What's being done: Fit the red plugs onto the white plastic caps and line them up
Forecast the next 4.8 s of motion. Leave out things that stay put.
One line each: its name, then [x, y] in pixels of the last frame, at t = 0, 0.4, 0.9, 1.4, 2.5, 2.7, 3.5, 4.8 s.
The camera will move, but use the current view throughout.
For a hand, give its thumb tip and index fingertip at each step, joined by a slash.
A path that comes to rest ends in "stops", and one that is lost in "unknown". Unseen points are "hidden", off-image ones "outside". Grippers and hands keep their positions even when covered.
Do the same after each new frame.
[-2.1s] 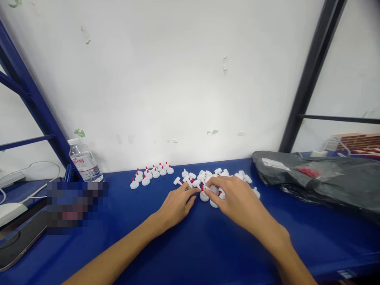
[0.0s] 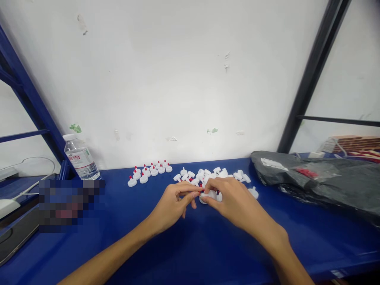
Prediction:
white plastic nozzle cap: [211, 195] [209, 196] [206, 199] [159, 184] [155, 176] [155, 177] hidden [153, 177]
small red plug: [200, 191] [201, 196] [200, 194] hidden hidden hidden hidden [152, 171]
left hand: [200, 192]/[205, 191] [203, 198]/[205, 197] [200, 196]/[203, 198] [157, 180]/[158, 186] [156, 170]/[155, 176] [155, 170]/[155, 172] [174, 182]/[177, 176] [181, 177]/[182, 179]
right hand: [206, 197]/[208, 197] [207, 198]/[206, 195] [201, 206]/[201, 192] [205, 188]/[200, 181] [206, 187]/[201, 183] [205, 186]/[201, 184] [207, 186]/[202, 187] [182, 181]/[181, 177]

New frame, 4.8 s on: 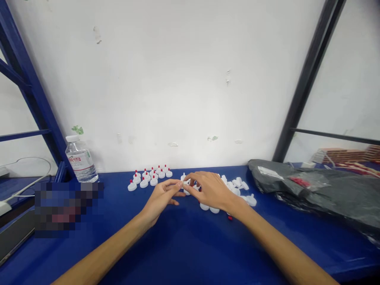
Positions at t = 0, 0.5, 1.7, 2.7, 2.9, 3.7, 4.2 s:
white plastic nozzle cap: [185, 184] [211, 163] [198, 178] [190, 188] [189, 186] [186, 187] [174, 190]
left hand: [185, 183]/[185, 184] [198, 186]/[199, 185] [180, 185]/[178, 185] [182, 186]/[180, 185] [182, 185]/[180, 184] [181, 182]/[180, 183] [173, 186]/[174, 187]
right hand: [186, 187]/[185, 182] [203, 166]/[202, 160] [193, 180]/[192, 172] [187, 192]/[184, 182] [186, 192]/[182, 180] [184, 192]/[180, 183] [188, 186]/[182, 178]

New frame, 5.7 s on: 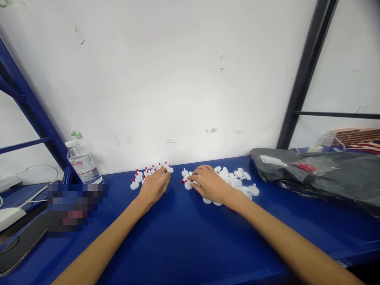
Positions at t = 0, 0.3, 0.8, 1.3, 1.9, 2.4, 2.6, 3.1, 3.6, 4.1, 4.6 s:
white plastic nozzle cap: hidden hidden hidden [193, 177] [193, 181] [189, 182] [187, 180] [185, 182] [181, 178] [173, 174] [173, 174]
white plastic nozzle cap: [188, 185] [189, 192] [194, 193] [194, 193] [194, 193] hidden hidden hidden hidden hidden hidden
left hand: [168, 177]/[170, 176] [180, 184]/[183, 180] [182, 186]/[182, 186] [178, 182]/[181, 182] [183, 183]/[188, 182] [182, 181]/[185, 182] [182, 180]/[183, 179] [178, 184]/[181, 186] [176, 174]/[178, 176] [173, 170]/[172, 172] [177, 174]/[180, 172]
right hand: [192, 183]/[188, 180] [189, 188]/[191, 188] [192, 173]/[191, 175] [185, 182]/[191, 175] [185, 191]/[188, 180] [182, 190]/[188, 179] [182, 187]/[188, 178] [180, 190]/[191, 179] [178, 181]/[189, 174] [195, 161]/[196, 164] [193, 172]/[193, 172]

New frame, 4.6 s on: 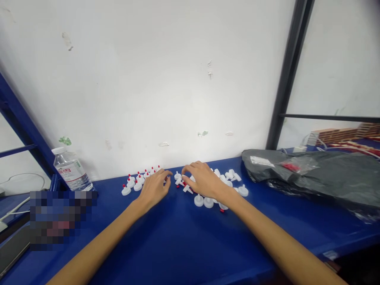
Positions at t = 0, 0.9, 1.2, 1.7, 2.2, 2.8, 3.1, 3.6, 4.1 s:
white plastic nozzle cap: hidden [193, 174] [193, 174] [191, 173] [182, 180] [177, 186] [175, 185] [171, 186] [143, 200]
left hand: [169, 178]/[172, 176] [176, 190]/[181, 188] [175, 191]/[177, 192] [168, 185]/[172, 185] [168, 183]/[169, 182] [172, 186]/[173, 185] [170, 185]/[173, 184] [169, 182]/[172, 184] [142, 197]/[143, 200]
right hand: [184, 176]/[184, 176] [192, 176]/[190, 169] [192, 177]/[189, 172] [191, 176]/[188, 168] [182, 185]/[181, 178] [176, 193]/[176, 184] [174, 192]/[173, 183] [169, 190]/[171, 185] [181, 172]/[179, 174]

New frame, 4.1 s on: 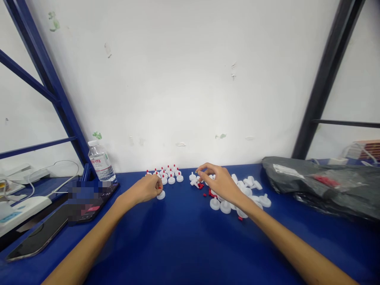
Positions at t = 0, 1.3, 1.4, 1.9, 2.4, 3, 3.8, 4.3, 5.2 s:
white plastic nozzle cap: [161, 195] [159, 195] [159, 195] [149, 192] stops
left hand: [159, 192]/[160, 195] [167, 181]/[162, 184] [167, 193]/[163, 191] [160, 179]/[156, 182] [178, 158]/[173, 166] [184, 170]/[180, 167] [170, 186]/[178, 162] [186, 165]/[184, 168] [196, 184]/[199, 180]

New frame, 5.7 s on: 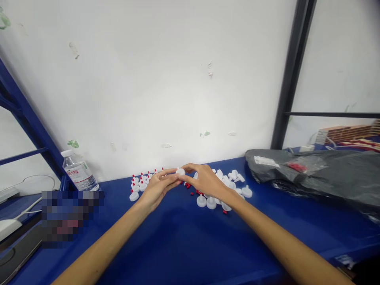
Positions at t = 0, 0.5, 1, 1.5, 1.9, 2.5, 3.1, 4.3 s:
white plastic nozzle cap: [180, 172] [192, 167] [191, 169] [186, 178] [182, 184] [182, 184] [179, 183] [145, 192]
small red plug: hidden [192, 194] [186, 193] [172, 184] [174, 183] [174, 185] [174, 183] hidden
left hand: [179, 175]/[178, 171] [190, 189]/[191, 185] [185, 194]/[189, 193] [172, 181]/[172, 181] [175, 183]/[175, 183] [175, 184]/[177, 185] [173, 183]/[178, 183] [141, 189]/[146, 190]
right hand: [181, 176]/[179, 170] [187, 169]/[192, 166] [187, 170]/[193, 168] [183, 181]/[189, 177] [180, 190]/[184, 182] [178, 191]/[181, 185] [174, 189]/[179, 185] [188, 174]/[185, 177]

